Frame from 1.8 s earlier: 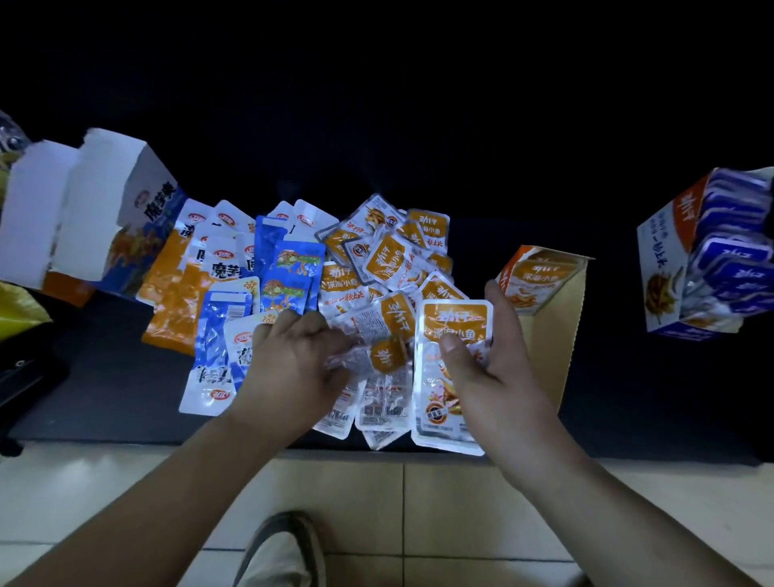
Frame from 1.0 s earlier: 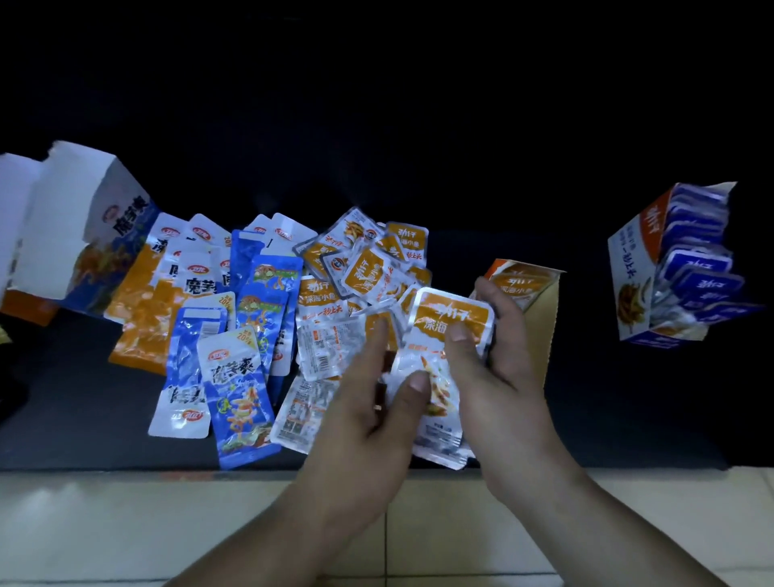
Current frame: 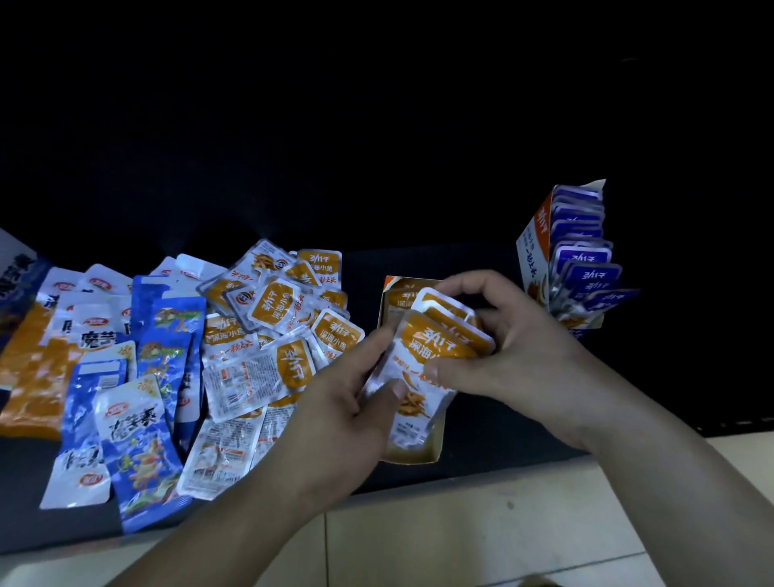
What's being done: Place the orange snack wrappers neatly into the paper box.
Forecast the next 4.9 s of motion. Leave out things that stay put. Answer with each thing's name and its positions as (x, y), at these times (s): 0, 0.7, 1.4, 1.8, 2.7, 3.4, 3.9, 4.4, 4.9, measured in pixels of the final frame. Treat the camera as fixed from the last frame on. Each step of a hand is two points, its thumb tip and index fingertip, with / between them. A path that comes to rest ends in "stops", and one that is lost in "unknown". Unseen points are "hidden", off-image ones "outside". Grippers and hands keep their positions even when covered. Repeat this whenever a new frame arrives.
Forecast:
stack of orange snack packets: (423, 367) (410, 330) stops
stack of orange snack packets: hidden hidden hidden hidden hidden hidden (310, 412) (301, 405) (274, 422)
orange snack packet: (258, 376) (258, 376) (258, 376) (258, 376) (285, 372) (237, 382) (250, 365) (229, 387) hidden
left hand: (398, 379)/(416, 317) (353, 392)/(380, 348) (374, 392)/(377, 355) (362, 413)/(361, 375) (291, 419)/(276, 358) (219, 390)/(239, 383) (261, 385)/(218, 346) (218, 404)/(215, 393) (259, 440)/(266, 402)
right hand: (427, 379)/(431, 302) (423, 334)/(419, 259) (431, 328)/(463, 256) (433, 328)/(466, 260) (303, 446)/(322, 380) (286, 424)/(314, 380) (310, 404)/(312, 376) (302, 390)/(303, 386) (283, 409)/(273, 384)

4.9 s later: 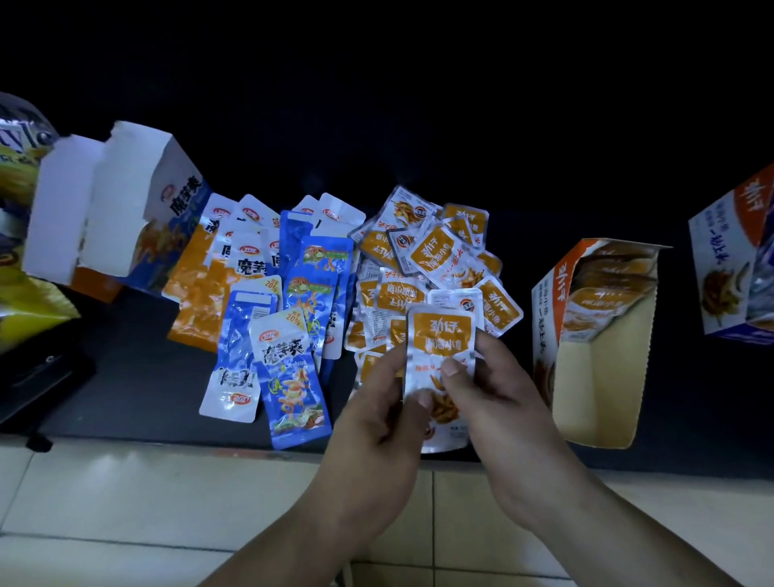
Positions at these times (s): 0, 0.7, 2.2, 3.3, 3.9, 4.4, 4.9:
stack of orange snack packets: (440, 375) (453, 386) (449, 393) (643, 324) (591, 329) stops
left hand: (425, 391)/(438, 354) (362, 366)/(374, 341) (435, 407)/(427, 343) (539, 379)/(570, 307) (533, 378)/(539, 310) (529, 386)/(528, 337) (426, 393)/(373, 334)
right hand: (446, 364)/(438, 337) (443, 367)/(453, 339) (451, 360)/(455, 307) (631, 326)/(653, 254) (601, 338)/(637, 266) (603, 343)/(651, 268) (438, 402)/(455, 346)

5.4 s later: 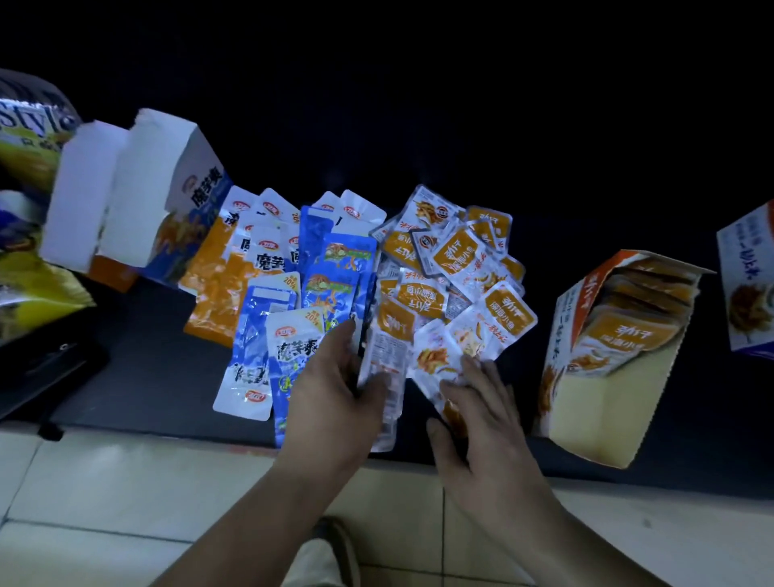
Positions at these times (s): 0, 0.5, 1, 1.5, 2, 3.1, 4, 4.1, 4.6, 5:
stack of orange snack packets: (441, 369) (439, 380) (459, 401) (467, 408) (481, 360) (485, 382) (565, 393) (609, 406) (720, 384) (687, 360)
orange snack packet: (386, 357) (367, 346) (422, 381) hidden hidden hidden hidden hidden hidden hidden
left hand: (381, 375)/(372, 331) (347, 369)/(345, 360) (408, 445)/(401, 408) (425, 429)/(462, 389) (464, 363)/(460, 334) (374, 359)/(369, 360) (550, 412)/(528, 324) (588, 423)/(576, 328) (664, 398)/(692, 309) (559, 406)/(567, 334)
right hand: (431, 420)/(440, 386) (444, 431)/(458, 377) (460, 433)/(494, 343) (457, 422)/(508, 352) (469, 390)/(545, 325) (485, 356)/(524, 293) (558, 367)/(594, 302) (596, 376)/(625, 314) (723, 369)/(751, 294) (669, 362)/(703, 274)

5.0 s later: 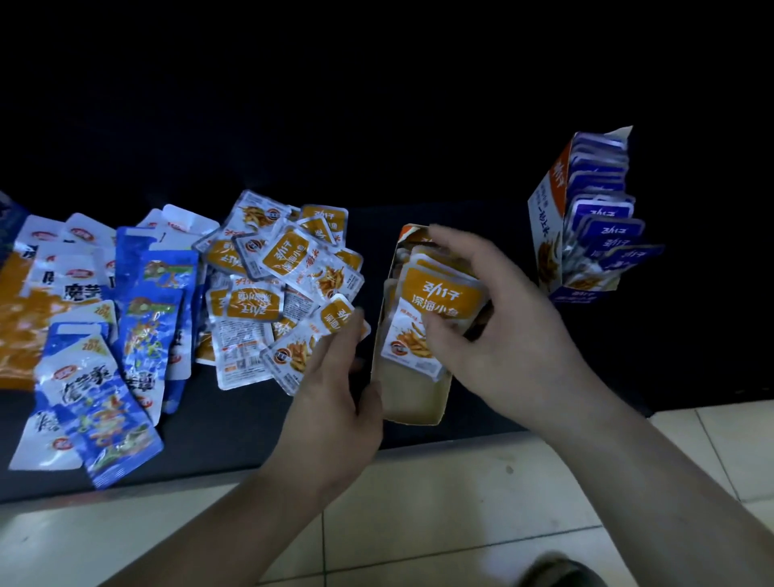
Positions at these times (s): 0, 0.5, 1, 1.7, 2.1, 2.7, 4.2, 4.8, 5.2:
stack of orange snack packets: (429, 315) (415, 335) stops
stack of orange snack packets: hidden hidden hidden hidden hidden (258, 377) (250, 402) (223, 436) (225, 412)
orange snack packet: hidden hidden hidden hidden hidden (300, 362) (306, 408) (277, 429) (306, 450)
orange and white paper box: (420, 327) (416, 324) (410, 310) stops
left hand: (374, 380)/(368, 311) (361, 390)/(366, 330) (331, 380)/(336, 351) (309, 402)/(301, 358) (288, 380)/(282, 295) (237, 341)/(236, 302) (286, 467)/(283, 397) (219, 431)/(245, 414) (206, 422)/(235, 407)
right hand: (425, 320)/(429, 237) (420, 345)/(426, 269) (418, 342)/(441, 262) (319, 396)/(324, 346) (275, 352)/(307, 303) (289, 378)/(306, 330) (307, 373)/(298, 360) (274, 416)/(266, 388) (312, 466)/(279, 387)

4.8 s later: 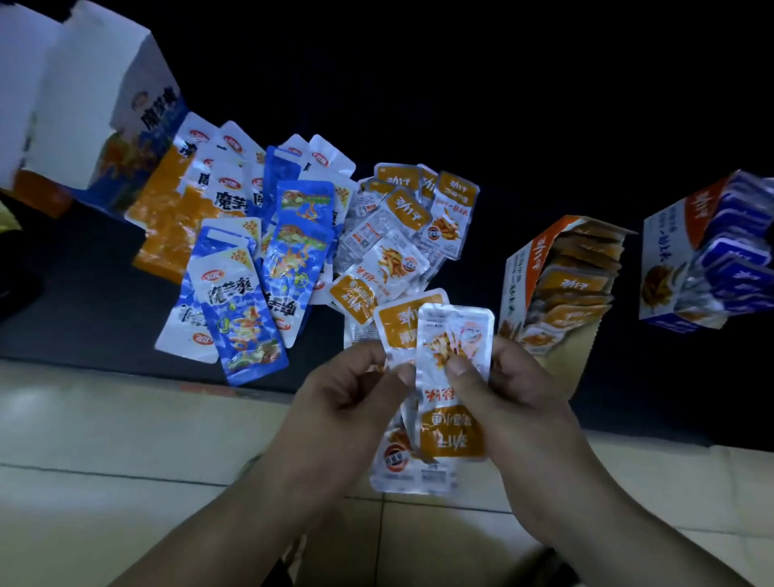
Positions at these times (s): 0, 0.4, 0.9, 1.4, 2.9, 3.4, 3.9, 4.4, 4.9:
stack of orange snack packets: (405, 375) (397, 353) (437, 467) (420, 442) (436, 399) (462, 386) (435, 375) (458, 381) (520, 386)
orange snack packet: (452, 381) (467, 404) (482, 385) (444, 371) hidden hidden hidden hidden hidden
left hand: (405, 370)/(423, 361) (382, 358)/(405, 351) (439, 393)/(451, 411) (425, 386)/(427, 365) (373, 358)/(367, 336) (366, 355)/(367, 353) (428, 377)/(419, 346) (453, 398)/(418, 320) (511, 393)/(519, 316)
right hand: (451, 369)/(444, 343) (466, 419)/(451, 344) (460, 398)/(462, 278) (430, 376)/(456, 303) (443, 407)/(456, 330) (458, 391)/(461, 345) (461, 365)/(496, 284) (465, 337)/(494, 280) (521, 335)/(533, 285)

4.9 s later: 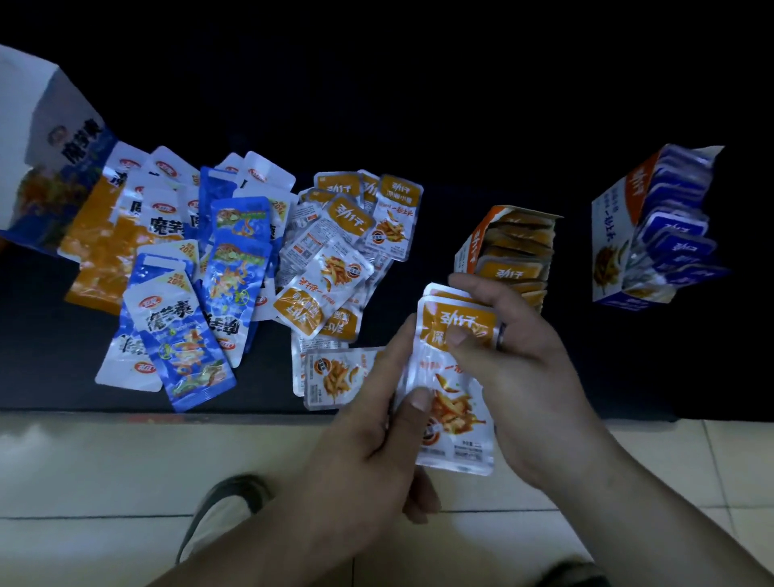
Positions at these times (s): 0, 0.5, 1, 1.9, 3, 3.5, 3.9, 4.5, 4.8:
stack of orange snack packets: (450, 381) (555, 373) (539, 364) (525, 333) (496, 353) (509, 344) stops
orange snack packet: (345, 378) (345, 378) (345, 378) (345, 378) (345, 378) (373, 362) (373, 375) (375, 360) (402, 322)
orange snack packet: (323, 287) (323, 287) (323, 287) (323, 287) (323, 287) (323, 287) (323, 287) (347, 296) (312, 274)
orange and white paper box: (508, 272) (508, 272) (508, 272) (506, 300) stops
left hand: (431, 390)/(429, 312) (545, 374)/(586, 303) (518, 388)/(527, 303) (467, 361)/(474, 312) (462, 367)/(471, 315) (372, 367)/(379, 334) (350, 362)/(343, 303) (344, 327)/(330, 257) (313, 303)/(312, 284)
right hand: (448, 330)/(449, 278) (574, 333)/(612, 284) (553, 326)/(567, 281) (523, 335)/(553, 267) (509, 357)/(562, 299) (409, 367)/(418, 342) (386, 376)/(408, 333) (382, 358)/(421, 293) (408, 321)/(402, 299)

